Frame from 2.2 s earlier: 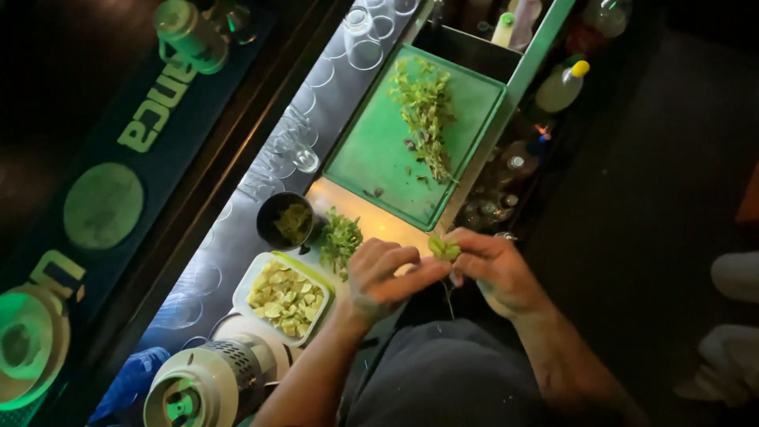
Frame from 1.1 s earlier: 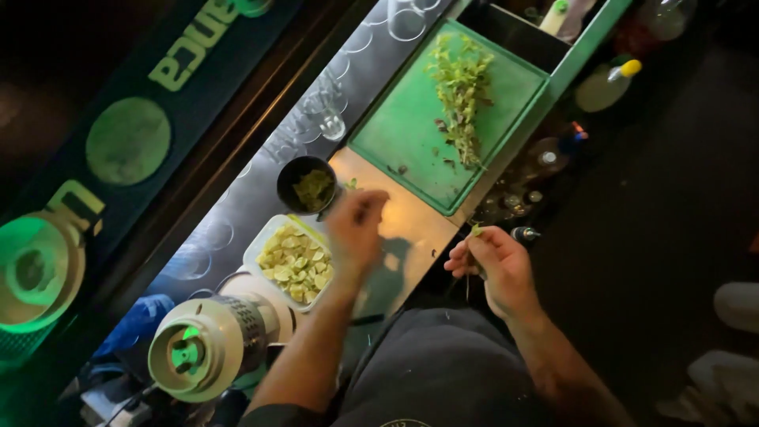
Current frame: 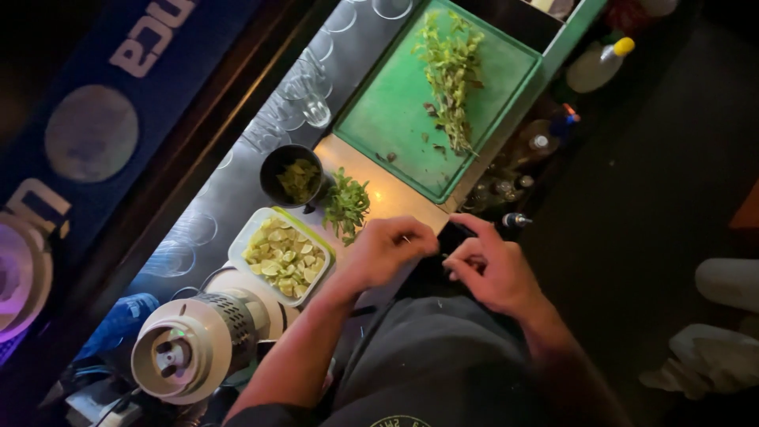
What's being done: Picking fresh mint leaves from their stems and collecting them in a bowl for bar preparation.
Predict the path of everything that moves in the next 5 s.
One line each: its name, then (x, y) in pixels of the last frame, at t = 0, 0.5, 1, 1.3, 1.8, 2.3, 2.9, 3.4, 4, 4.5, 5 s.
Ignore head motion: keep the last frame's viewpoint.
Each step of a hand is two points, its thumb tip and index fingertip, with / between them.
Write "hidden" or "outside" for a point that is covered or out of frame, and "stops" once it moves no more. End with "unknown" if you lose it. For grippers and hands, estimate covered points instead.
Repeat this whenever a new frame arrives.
mint sprig: hidden hidden (447, 112) (437, 127) (436, 194) (454, 204) (460, 221) (466, 220) (460, 232) (457, 217) (457, 223)
left hand: (426, 237)/(427, 238) (316, 157)/(313, 155) (449, 116)/(443, 118) (433, 131)/(427, 125) (429, 186)/(424, 173) (416, 189)/(431, 186) (461, 233)/(458, 227) (463, 250)/(461, 246) (439, 213)/(422, 207) (460, 237)/(453, 215) (457, 229)/(454, 223)
right hand: (449, 261)/(448, 215) (446, 262)/(454, 243) (471, 268)/(466, 251) (497, 272)/(493, 253) (453, 219)/(443, 212) (462, 228)/(457, 227) (464, 225)/(465, 213) (469, 219)/(469, 217) (465, 228)/(460, 228) (464, 224)/(471, 223) (459, 233)/(459, 228)

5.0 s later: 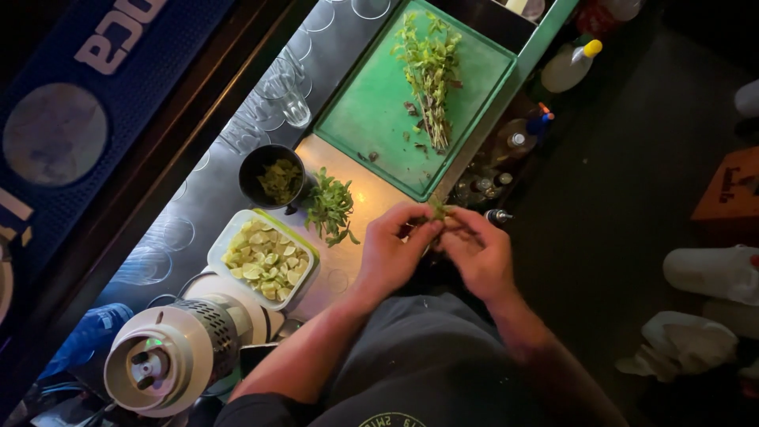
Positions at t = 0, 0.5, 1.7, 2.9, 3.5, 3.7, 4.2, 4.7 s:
mint sprig: (439, 216) (447, 222) (442, 228) (439, 232) (437, 228) (442, 225) (444, 256) hidden
left hand: (440, 222)/(436, 216) (408, 231)/(420, 224) (433, 222)/(434, 218) (428, 242)/(424, 205) (423, 230)/(425, 225) (377, 202)/(375, 198) (267, 161)/(265, 151) (416, 111)/(414, 116)
right hand: (442, 226)/(442, 221) (458, 213)/(453, 214) (444, 230)/(444, 227) (439, 230)/(441, 227) (435, 229)/(442, 229) (440, 228)/(447, 226) (455, 248)/(453, 242) (461, 274)/(458, 259)

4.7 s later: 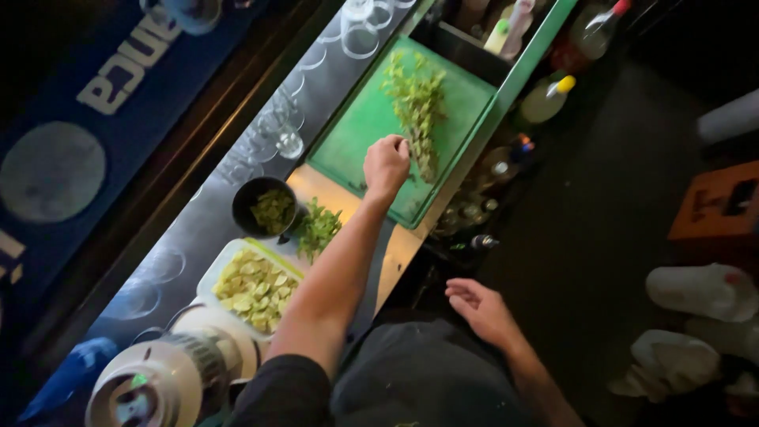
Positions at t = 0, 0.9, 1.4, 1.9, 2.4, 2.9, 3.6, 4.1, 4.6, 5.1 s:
mint sprig: (409, 136) (407, 154) (482, 220) (484, 238) (493, 242) (476, 232) (443, 254) (450, 265) (443, 254) (428, 252)
left hand: (404, 143)/(403, 147) (398, 176)/(400, 176) (444, 276)/(449, 274) (456, 299)/(451, 260) (454, 282)/(459, 277) (293, 202)/(295, 198) (458, 262)/(445, 251) (372, 232)/(375, 227) (326, 227)/(320, 203) (438, 248)/(439, 237)
right hand: (453, 300)/(449, 284) (475, 271)/(469, 262) (463, 246)/(459, 241) (457, 258)/(456, 257) (457, 262)/(456, 269) (467, 260)/(469, 254) (450, 267)/(454, 266) (453, 266)/(451, 268) (446, 266)/(449, 265) (442, 273)/(448, 265)

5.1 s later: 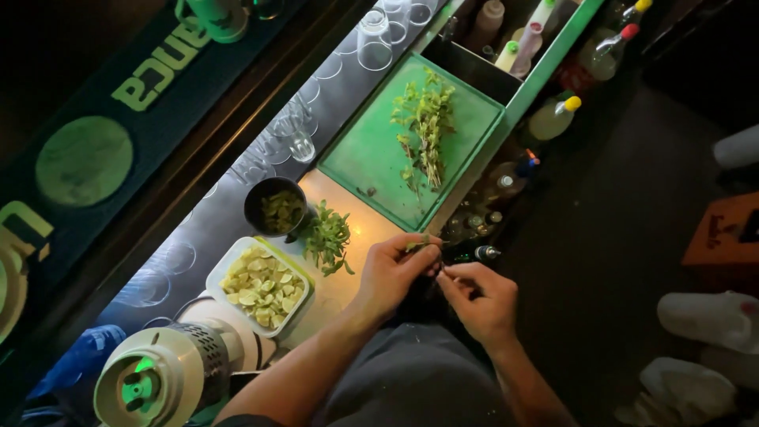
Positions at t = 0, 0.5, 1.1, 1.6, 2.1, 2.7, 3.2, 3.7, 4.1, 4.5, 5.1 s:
mint sprig: (427, 253) (445, 269) (477, 245) (457, 251) (434, 263) (441, 269) (462, 259) (448, 285) hidden hidden hidden
mint sprig: hidden hidden hidden hidden hidden hidden hidden hidden (410, 147) (408, 122) (410, 143)
left hand: (437, 249)/(438, 239) (442, 277)/(447, 244) (445, 287)/(457, 280) (338, 227)/(330, 208) (435, 269)/(431, 265) (433, 271)/(430, 267) (352, 234)/(351, 231) (336, 205)/(332, 199) (413, 159)/(405, 166) (405, 145)/(401, 154) (407, 179)/(405, 181)
right hand: (440, 274)/(446, 266) (459, 266)/(453, 271) (482, 246)/(470, 250) (456, 258)/(448, 260) (442, 274)/(439, 277) (438, 280)/(436, 276) (455, 259)/(455, 255) (456, 284)/(454, 274) (457, 311)/(454, 295) (479, 321)/(475, 306) (502, 299)/(495, 291)

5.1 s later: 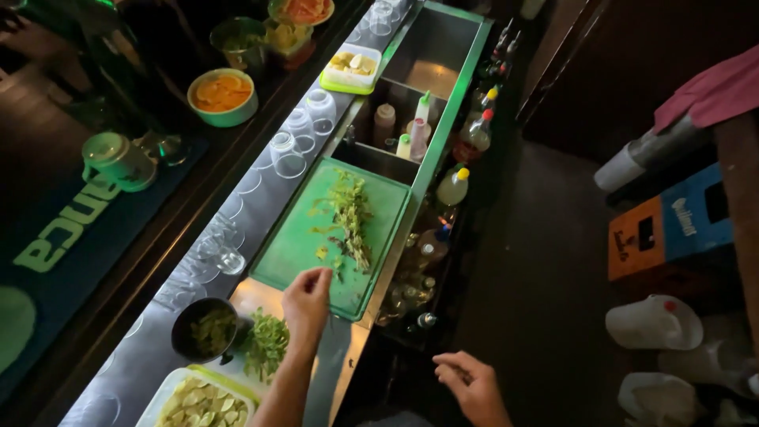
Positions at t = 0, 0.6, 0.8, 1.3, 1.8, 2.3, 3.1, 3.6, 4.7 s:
mint sprig: (325, 241) (433, 294) (435, 305) (420, 327) (381, 345) (404, 316) (379, 311) (400, 313) (393, 314)
left hand: (329, 273)/(329, 274) (405, 376)/(406, 378) (403, 371)/(386, 336) (413, 357)/(406, 343) (377, 346)/(376, 346) (306, 321)/(310, 320) (384, 360)/(374, 328) (397, 321)/(385, 311) (357, 320)/(348, 316)
right hand: (439, 367)/(432, 360) (417, 334)/(408, 330) (414, 341)/(407, 340) (401, 355)/(409, 365) (384, 360)/(384, 365) (400, 338)/(395, 342) (385, 341)/(382, 352) (405, 335)/(398, 329) (395, 314)/(387, 321)

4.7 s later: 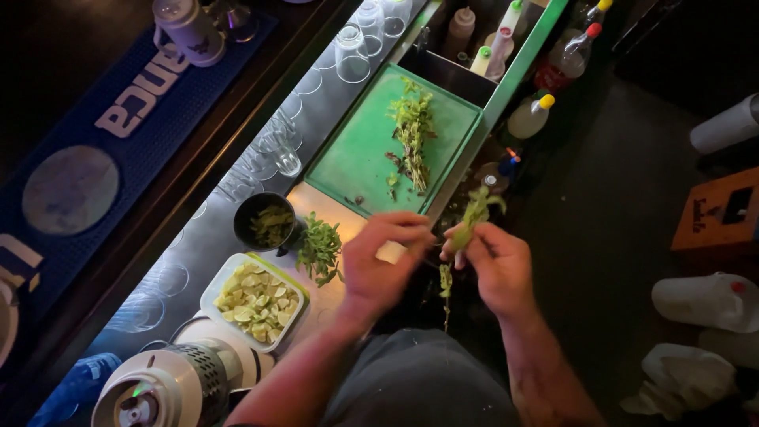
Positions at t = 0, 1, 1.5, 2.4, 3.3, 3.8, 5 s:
mint sprig: (463, 234) (425, 238) (410, 243) (411, 274) (428, 293) hidden hidden
left hand: (429, 231)/(421, 225) (438, 267)/(425, 249) (422, 252)/(418, 260) (409, 277)/(412, 274) (308, 254)/(300, 253) (399, 203)/(397, 204) (429, 285)/(436, 288)
right hand: (465, 234)/(454, 240) (434, 251)/(433, 274) (431, 260)/(424, 276) (414, 281)/(432, 293) (453, 285)/(442, 280) (447, 314)/(442, 301) (448, 245)/(440, 240)

